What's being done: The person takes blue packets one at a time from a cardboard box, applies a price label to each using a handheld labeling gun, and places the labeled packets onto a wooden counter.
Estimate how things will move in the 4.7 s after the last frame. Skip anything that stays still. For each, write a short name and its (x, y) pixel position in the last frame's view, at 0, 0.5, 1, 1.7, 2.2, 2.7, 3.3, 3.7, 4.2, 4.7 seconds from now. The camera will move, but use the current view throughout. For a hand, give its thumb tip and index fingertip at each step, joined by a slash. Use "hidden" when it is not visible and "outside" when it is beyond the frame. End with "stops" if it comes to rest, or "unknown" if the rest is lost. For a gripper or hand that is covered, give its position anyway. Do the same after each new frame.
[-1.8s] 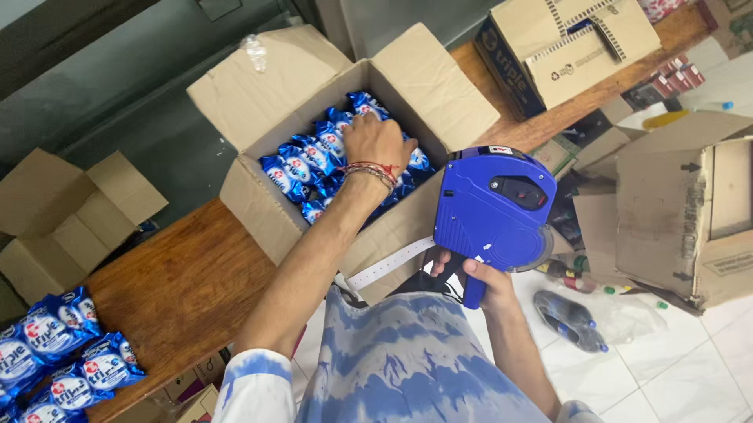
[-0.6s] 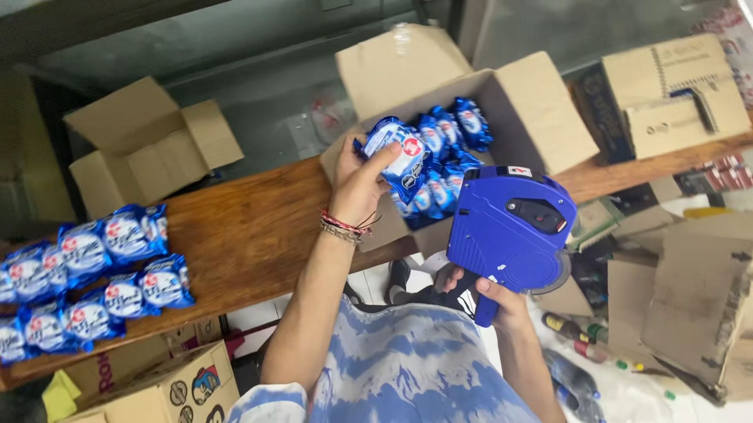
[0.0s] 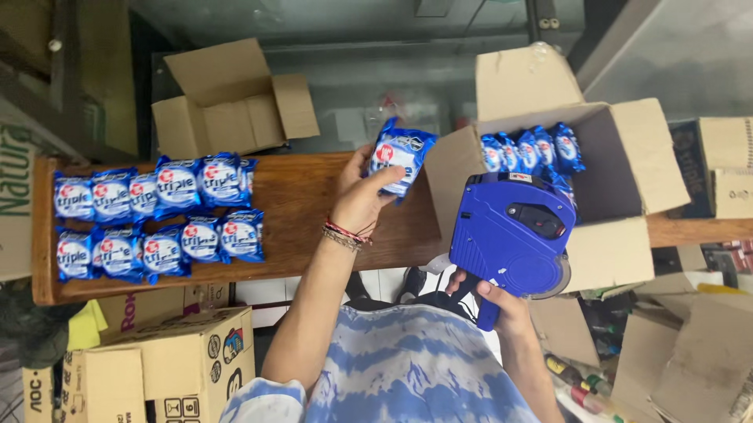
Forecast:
blue labeling gun: (512, 235) (441, 232) (408, 218) (426, 235) (403, 241) (432, 251) (656, 284) (668, 274) (671, 265) (676, 261)
blue Triple packet: (398, 159) (337, 186) (323, 199) (283, 234) (246, 236) (228, 235) stops
blue Triple packet: hidden hidden hidden hidden hidden hidden (571, 198) (556, 208) (568, 200) (597, 161)
left hand: (409, 169)/(388, 145) (318, 171)/(318, 148) (298, 180)/(313, 157) (294, 230)/(271, 223) (245, 226)/(229, 231) (267, 228)/(255, 222) (580, 203)/(550, 201) (556, 185)/(544, 191) (569, 182)/(556, 183) (567, 148)/(558, 145)
right hand: (480, 285)/(461, 273) (406, 272)/(401, 260) (369, 270)/(391, 244) (404, 287)/(402, 272) (381, 296)/(385, 271) (406, 304)/(398, 291) (603, 326)/(581, 297) (622, 315)/(602, 291) (633, 306)/(606, 287) (640, 307)/(607, 289)

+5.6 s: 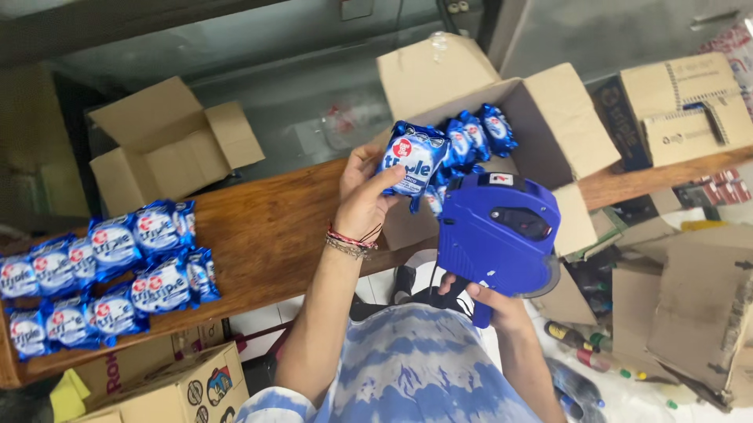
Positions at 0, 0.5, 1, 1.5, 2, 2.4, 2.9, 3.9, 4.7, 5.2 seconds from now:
blue labeling gun: (499, 235) (409, 223) (347, 245) (348, 247) (319, 263) (311, 267) (361, 253) (606, 220) (585, 197) (589, 191)
blue Triple packet: (412, 161) (305, 196) (232, 223) (197, 281) (132, 293) (156, 286) (132, 299) stops
blue Triple packet: hidden hidden hidden hidden hidden hidden hidden (471, 131) (480, 129) (494, 137)
left hand: (404, 166)/(381, 149) (292, 185)/(288, 165) (212, 220)/(212, 200) (195, 277)/(182, 264) (116, 291)/(110, 291) (149, 291)/(136, 283) (201, 272)/(198, 266) (497, 153)/(457, 125) (486, 140)/(474, 112) (480, 142)/(453, 106)
right hand: (467, 290)/(449, 277) (365, 274)/(382, 248) (332, 298)/(347, 264) (325, 311)/(344, 272) (301, 321)/(308, 302) (293, 324)/(300, 306) (326, 313)/(339, 289) (559, 251)/(538, 240) (544, 234)/(532, 224) (544, 234)/(532, 224)

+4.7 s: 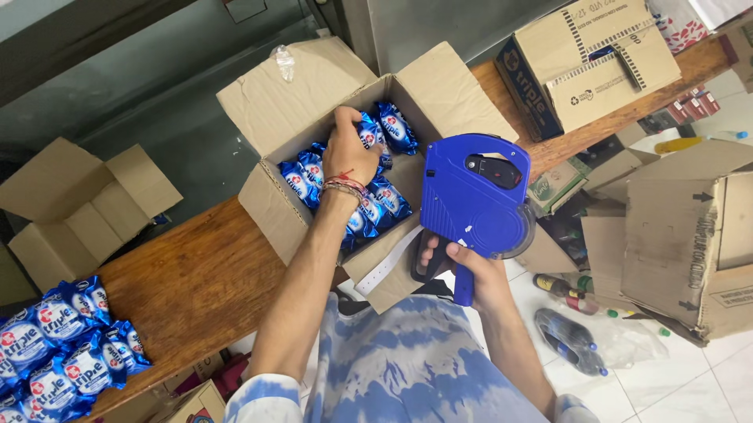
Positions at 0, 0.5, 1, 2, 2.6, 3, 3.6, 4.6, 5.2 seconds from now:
blue labeling gun: (476, 197) (474, 195) (393, 219) (208, 286) (179, 332) (203, 311) (184, 335) (391, 277) (502, 214)
blue Triple packet: (369, 135) (377, 147) (303, 208) (74, 314) outside outside (3, 357) stops
left hand: (381, 146)/(359, 119) (359, 159)/(330, 120) (278, 206)/(280, 162) (45, 331)/(70, 316) outside outside outside (262, 308)/(259, 301) (412, 131)/(385, 129)
right hand: (440, 248)/(432, 234) (435, 251)/(427, 238) (365, 288)/(359, 270) (204, 359)/(221, 312) (190, 390)/(203, 345) (210, 373)/(219, 336) (198, 383)/(204, 375) (361, 334)/(351, 314) (444, 258)/(452, 258)

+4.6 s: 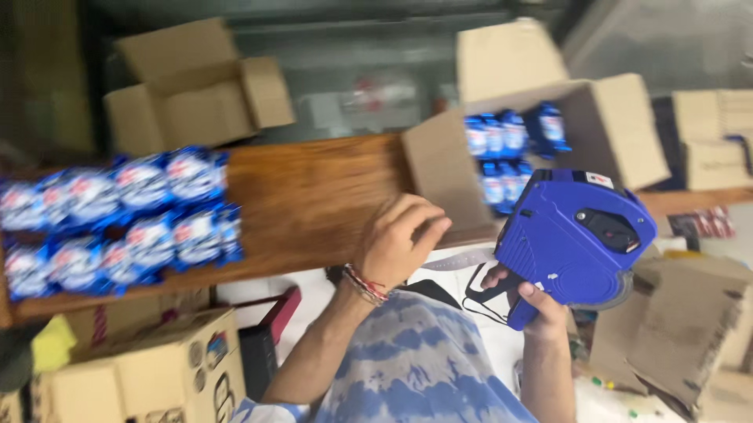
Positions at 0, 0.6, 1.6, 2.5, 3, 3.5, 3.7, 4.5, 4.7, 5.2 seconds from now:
blue labeling gun: (573, 236) (680, 218) (637, 207) (330, 215) (254, 226) (291, 230) (267, 235) (252, 227) (267, 225) (278, 241)
blue Triple packet: (551, 127) (543, 124) (504, 141) (212, 198) (152, 216) (144, 244) (133, 249) (142, 249) (148, 247) (137, 256)
left hand: (446, 222)/(444, 216) (563, 134)/(528, 127) (511, 134)/(489, 120) (177, 208)/(196, 192) (135, 243)/(144, 221) (151, 249)/(127, 239) (101, 265)/(109, 242) (120, 269)/(128, 235) (135, 267)/(140, 237) (128, 276)/(122, 244)
right hand: (519, 280)/(499, 263) (612, 239)/(616, 242) (586, 245)/(570, 234) (307, 287)/(315, 252) (260, 280)/(266, 240) (278, 299)/(294, 263) (273, 307)/(267, 298) (265, 296)/(255, 293) (259, 297)/(254, 279) (280, 305)/(285, 278)

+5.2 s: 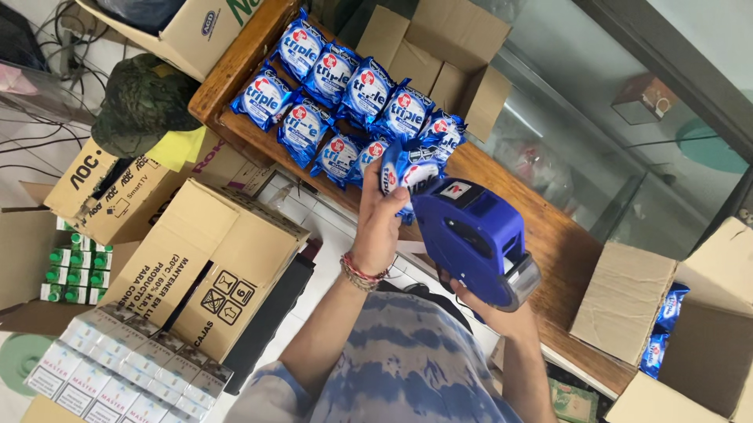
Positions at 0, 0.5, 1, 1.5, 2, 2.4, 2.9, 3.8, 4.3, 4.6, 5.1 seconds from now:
blue labeling gun: (473, 239) (485, 242) (501, 246) (506, 246) (514, 245) (590, 291) (735, 417) outside (702, 386) (633, 330) (539, 272)
blue Triple packet: (407, 174) (375, 175) (329, 99) (330, 67) stops
blue Triple packet: hidden hidden hidden hidden hidden (694, 315) (694, 315) (713, 326) (713, 288) (604, 233) (513, 194)
left hand: (408, 189)/(397, 153) (351, 167)/(354, 152) (329, 99)/(315, 80) (328, 55)/(323, 49) (423, 136)/(417, 118) (562, 281)/(566, 269) (697, 332)/(704, 329) (672, 322)/(714, 313) (685, 287)/(678, 247) (582, 220)/(561, 201) (481, 175)/(472, 175)
right hand: (438, 287)/(444, 266) (444, 284)/(441, 266) (471, 288)/(465, 275) (473, 285)/(470, 264) (473, 273)/(490, 264) (547, 314)/(553, 305) (666, 407)/(671, 398) (680, 422)/(684, 412) (641, 387)/(642, 373) (574, 353)/(577, 335) (481, 311)/(490, 293)

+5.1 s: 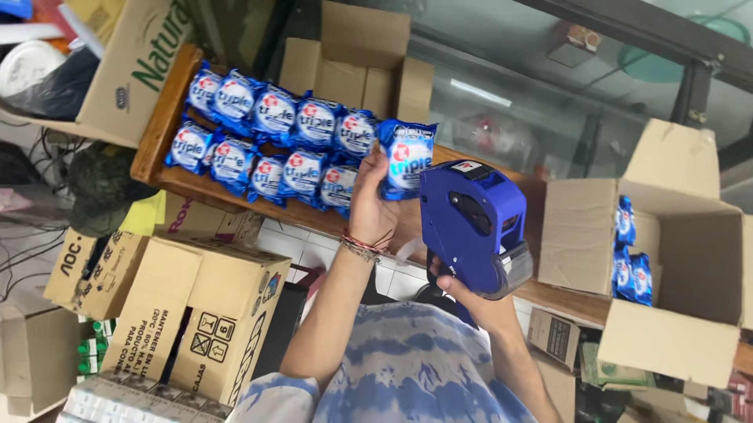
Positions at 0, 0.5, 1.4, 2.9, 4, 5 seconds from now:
blue labeling gun: (473, 226) (423, 202) (419, 207) (567, 271) outside (560, 246)
blue Triple packet: (406, 159) (351, 157) (240, 152) (236, 158) stops
blue Triple packet: (640, 278) (640, 278) (640, 278) (640, 278) (647, 271) (473, 180)
left hand: (388, 152)/(383, 155) (337, 158)/(334, 142) (243, 151)/(222, 146) (532, 245)/(539, 242) (663, 256)/(632, 248) (469, 169)/(459, 157)
right hand: (430, 278)/(435, 260) (389, 257)/(398, 231) (402, 254)/(400, 245) (512, 301)/(523, 276) (751, 352)/outside (503, 275)/(510, 253)

